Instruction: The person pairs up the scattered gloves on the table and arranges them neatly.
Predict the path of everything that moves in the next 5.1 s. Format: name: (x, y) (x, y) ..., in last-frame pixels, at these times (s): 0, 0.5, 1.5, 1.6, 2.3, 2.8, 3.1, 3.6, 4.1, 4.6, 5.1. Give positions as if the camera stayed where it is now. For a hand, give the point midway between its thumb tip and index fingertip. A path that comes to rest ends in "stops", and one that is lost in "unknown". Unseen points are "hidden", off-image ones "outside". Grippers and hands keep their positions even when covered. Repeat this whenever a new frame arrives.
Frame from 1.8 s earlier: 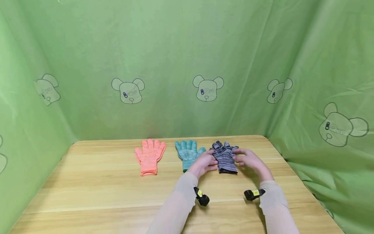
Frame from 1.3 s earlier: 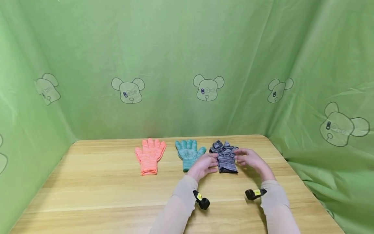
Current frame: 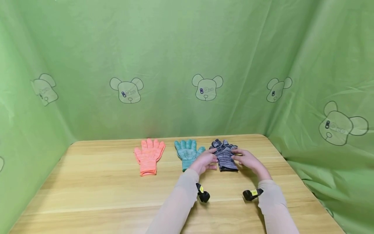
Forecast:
left hand: (225, 153) (225, 153) (225, 155) (225, 156) (230, 160) (226, 152) (223, 144) (224, 138) (226, 142) (226, 146) (225, 147)
right hand: (239, 153) (238, 152) (241, 153) (241, 153) (241, 156) (243, 152) (244, 152) (243, 160) (239, 165) stops

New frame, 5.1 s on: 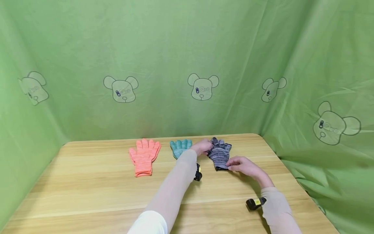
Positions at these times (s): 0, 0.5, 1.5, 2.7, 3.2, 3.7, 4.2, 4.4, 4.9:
left hand: (221, 147) (220, 144) (228, 145) (216, 143) (222, 146) (225, 152) (227, 158) (228, 161) (230, 162)
right hand: (236, 166) (235, 166) (235, 166) (234, 166) (237, 159) (240, 148) (237, 149) stops

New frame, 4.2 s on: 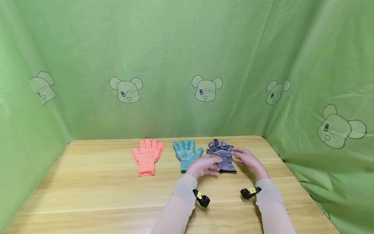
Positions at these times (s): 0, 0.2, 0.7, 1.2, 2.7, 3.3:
left hand: (231, 159) (232, 162) (233, 164) (233, 164) (232, 168) (230, 164)

